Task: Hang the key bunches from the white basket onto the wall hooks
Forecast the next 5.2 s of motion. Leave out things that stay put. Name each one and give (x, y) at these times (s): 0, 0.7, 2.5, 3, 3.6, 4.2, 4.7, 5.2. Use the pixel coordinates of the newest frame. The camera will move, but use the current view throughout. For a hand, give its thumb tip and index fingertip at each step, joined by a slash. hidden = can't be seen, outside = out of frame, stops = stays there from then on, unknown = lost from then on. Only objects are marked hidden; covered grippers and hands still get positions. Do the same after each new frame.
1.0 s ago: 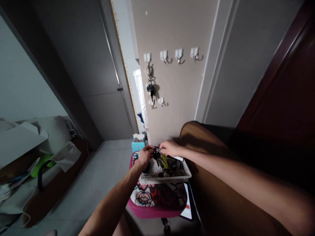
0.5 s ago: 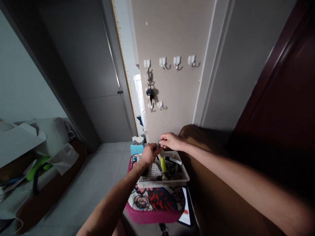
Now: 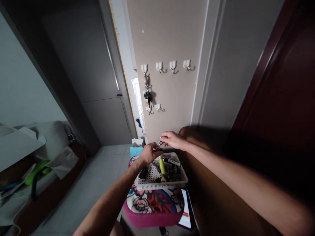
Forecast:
black keys with silver clip: (159, 147) (160, 146) (161, 91) stops
left hand: (162, 152)/(158, 150) (162, 140)/(162, 142) (156, 162)/(158, 158) (157, 171)/(159, 167) (164, 183)/(162, 178) (152, 163)/(152, 165) (150, 165)/(151, 161) (152, 156)/(150, 153)

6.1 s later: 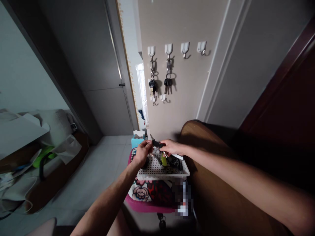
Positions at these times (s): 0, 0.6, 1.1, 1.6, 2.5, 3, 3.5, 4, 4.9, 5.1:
brass keys on large ring: hidden hidden hidden hidden (168, 154) (164, 141) (160, 138) (164, 135) (170, 128) (176, 117)
left hand: (153, 143)/(152, 144) (152, 156)/(152, 157) (158, 153)/(160, 148) (152, 165)/(157, 163) (148, 164)/(155, 159) (165, 150)/(166, 151) (160, 133)/(164, 132) (165, 130)/(163, 131) (171, 112)/(168, 107) (173, 103)/(170, 99)
right hand: (160, 151)/(158, 150) (174, 159)/(172, 155) (158, 158)/(157, 157) (178, 161)/(174, 161) (169, 153)/(166, 152) (165, 135)/(165, 133) (165, 134)/(164, 133) (166, 126)/(166, 129) (170, 119)/(167, 122) (177, 104)/(174, 110)

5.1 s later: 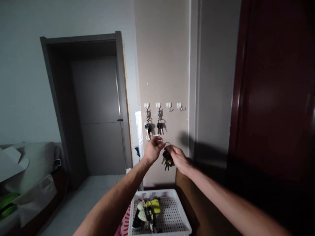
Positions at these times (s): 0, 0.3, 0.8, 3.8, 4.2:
brass keys on large ring: (168, 157) (174, 124) (171, 122) stops
black key fob with strap: (137, 221) hidden hidden (140, 213) (150, 200)
left hand: (164, 145)/(162, 141) (157, 150)/(157, 145) (157, 156)/(157, 152) (147, 198)/(150, 195) (153, 190)/(154, 190)
right hand: (167, 146)/(166, 150) (173, 116)/(172, 120) (170, 114)/(169, 118) unknown

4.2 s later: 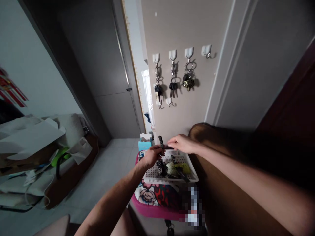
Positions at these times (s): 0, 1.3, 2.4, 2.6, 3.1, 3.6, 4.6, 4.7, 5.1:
small bunch of black keys: hidden hidden (162, 150) (162, 147) (166, 142) (174, 136) (164, 154) (163, 155) (160, 161)
left hand: (163, 150)/(164, 150) (162, 165)/(166, 161) (161, 151)/(162, 144) (162, 149)/(163, 142) (163, 143)/(166, 138) (173, 133)/(172, 129) (164, 171)/(166, 168) (161, 168)/(165, 167) (159, 155)/(161, 153)
right hand: (167, 143)/(166, 146) (179, 167)/(177, 169) (167, 149)/(167, 153) (165, 146)/(165, 148) (168, 141)/(167, 142) (177, 121)/(176, 123) (180, 158)/(178, 157) (179, 159)/(177, 159) (172, 161)/(169, 159)

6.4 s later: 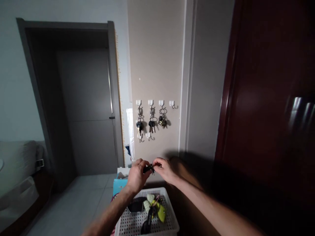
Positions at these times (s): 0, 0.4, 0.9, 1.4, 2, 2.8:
small bunch of black keys: (149, 168) (169, 136) (173, 110) (173, 112) (172, 115) (172, 115)
left hand: (150, 172)/(150, 168) (153, 162)/(153, 158) (148, 162)/(149, 157) (145, 169)/(146, 164) (143, 220)/(144, 213) (142, 228)/(142, 221)
right hand: (155, 167)/(153, 169) (168, 130)/(168, 130) (173, 105)/(173, 104) unknown

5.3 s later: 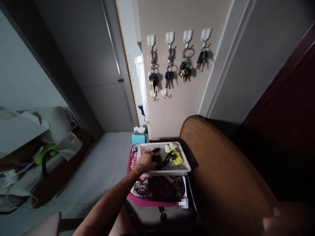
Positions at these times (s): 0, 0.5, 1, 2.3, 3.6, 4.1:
black key fob with strap: (157, 158) (156, 158) (156, 157) (162, 150) (153, 109) (154, 111)
left hand: (155, 164)/(156, 157) (156, 164)/(156, 157) (157, 163)/(158, 155) (156, 142)/(156, 138) (151, 104)/(152, 101) (152, 124)/(154, 121)

